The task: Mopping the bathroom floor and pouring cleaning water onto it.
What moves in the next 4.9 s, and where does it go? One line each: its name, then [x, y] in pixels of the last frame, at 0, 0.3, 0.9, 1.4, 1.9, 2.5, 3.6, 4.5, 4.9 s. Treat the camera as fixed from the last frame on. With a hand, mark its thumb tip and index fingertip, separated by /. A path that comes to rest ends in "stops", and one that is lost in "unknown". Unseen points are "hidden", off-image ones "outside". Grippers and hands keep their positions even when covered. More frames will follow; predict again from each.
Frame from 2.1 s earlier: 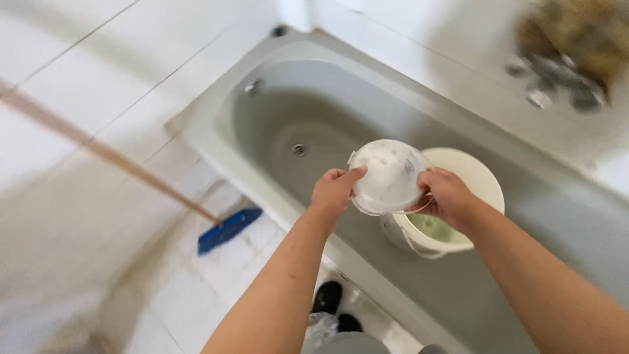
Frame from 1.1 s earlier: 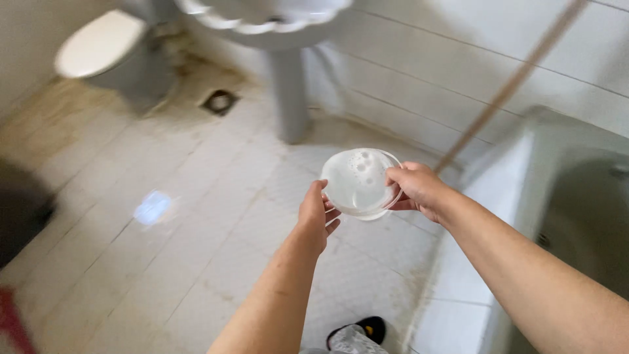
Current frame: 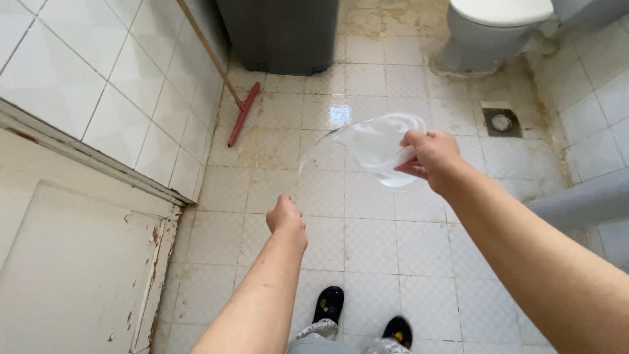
small clear plastic pail: [387, 149] [418, 147] [583, 212] outside outside outside outside outside outside
left hand: [287, 197]/[291, 207] [287, 187]/[290, 196] [382, 178]/[379, 184] [448, 193]/[441, 198] [457, 196]/[448, 199] [425, 184]/[421, 189] [471, 259]/[463, 261] outside outside
right hand: [403, 141]/[407, 144] [429, 135]/[436, 135] [581, 198]/[598, 204] outside outside outside outside outside outside

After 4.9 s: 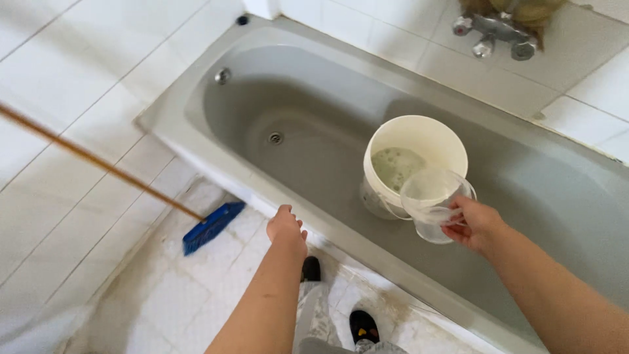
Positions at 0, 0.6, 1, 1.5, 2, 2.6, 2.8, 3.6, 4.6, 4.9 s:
small clear plastic pail: [435, 204] [432, 190] [444, 165] [435, 155] [440, 158] [428, 177] [416, 171] [413, 137] [367, 144] [314, 156]
large white bucket: [413, 165] [413, 165] [413, 165] [428, 149] [431, 145] [432, 146] [435, 146] [441, 136] [424, 134] [424, 134]
left hand: [289, 205]/[291, 210] [320, 166]/[322, 174] [377, 158]/[372, 161] [392, 140]/[377, 129] [384, 146]/[381, 130] [387, 143]/[384, 127] [387, 145]/[383, 128] [397, 120]/[386, 112] [348, 148]/[342, 147] [295, 171]/[288, 170]
right hand: [451, 203]/[451, 210] [443, 200]/[444, 204] [444, 174]/[453, 177] [428, 167]/[440, 167] [427, 175]/[436, 171] [419, 186]/[424, 188] [414, 182]/[416, 186] [423, 148]/[423, 150] [391, 147]/[388, 149] [333, 152]/[337, 154]

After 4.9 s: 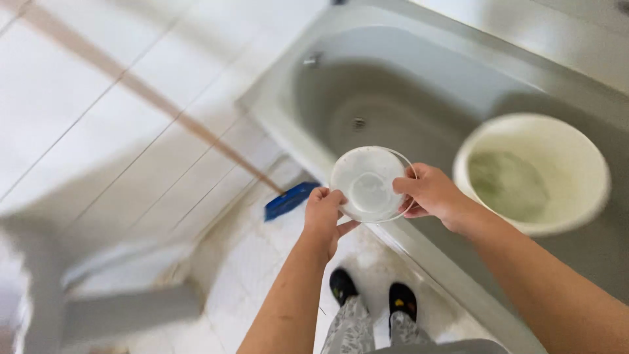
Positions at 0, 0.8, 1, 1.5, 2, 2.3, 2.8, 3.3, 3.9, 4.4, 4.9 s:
small clear plastic pail: [371, 184] outside outside outside outside outside outside outside outside outside outside
left hand: [345, 198]/[338, 194] outside outside outside outside outside outside outside outside outside outside
right hand: [394, 185]/[400, 186] outside outside outside outside outside outside outside outside outside outside

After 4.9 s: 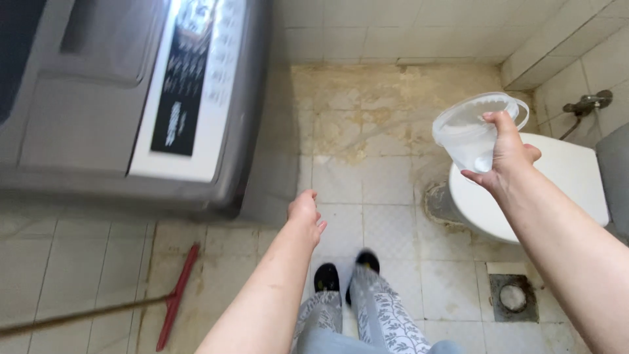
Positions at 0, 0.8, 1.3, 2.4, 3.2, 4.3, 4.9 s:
small clear plastic pail: [475, 133] [454, 29] [463, 7] [515, 173] outside outside hidden
left hand: [315, 193]/[315, 197] [325, 94]/[325, 101] [316, 79]/[315, 89] [384, 107]/[380, 114] [459, 353]/[449, 348] outside outside
right hand: [486, 116]/[519, 141] [448, 20]/[500, 24] [436, 18]/outside [548, 159]/[528, 195] outside outside unknown

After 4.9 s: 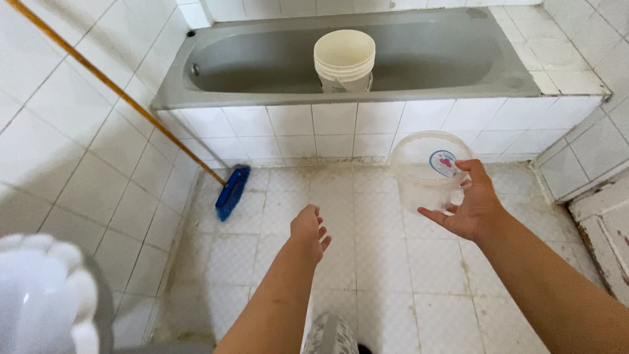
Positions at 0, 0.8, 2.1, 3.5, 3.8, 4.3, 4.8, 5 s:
small clear plastic pail: [431, 172] [375, 41] [345, 89] [345, 89] [353, 85] [369, 101] [371, 110] [371, 113]
large white bucket: [344, 61] [344, 61] [344, 61] [356, 48] [361, 49] [358, 52] [351, 49] [350, 49]
left hand: [316, 209]/[319, 212] [307, 90]/[309, 96] [308, 42]/[308, 55] [331, 44]/[319, 37] [325, 42]/[321, 33] [326, 50]/[320, 40] stops
right hand: [455, 163]/[455, 175] [392, 38]/[382, 54] [364, 41]/[363, 42] [350, 38]/[352, 46] [350, 36]/[356, 45] [348, 56]/[354, 61] [348, 73]/[355, 68] [351, 80]/[360, 76]

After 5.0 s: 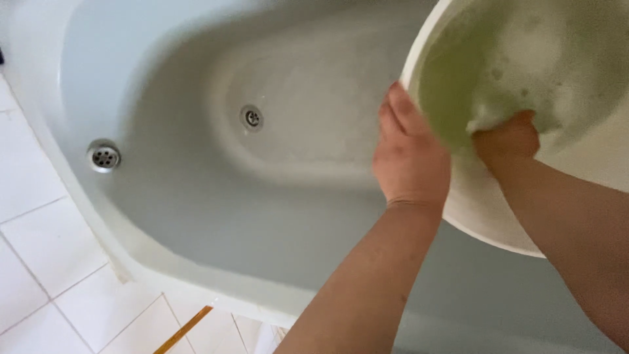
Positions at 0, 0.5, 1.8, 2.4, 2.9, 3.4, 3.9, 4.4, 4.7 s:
small clear plastic pail: [482, 103] [470, 88] [496, 37] [313, 208] outside outside outside outside outside
large white bucket: [531, 103] [547, 113] outside outside outside hidden hidden hidden hidden
left hand: [422, 129]/[392, 85] [432, 112]/[402, 63] outside/[594, 256] outside outside outside outside outside outside
right hand: [476, 121]/[508, 101] [483, 120]/[494, 103] outside outside outside outside outside outside outside

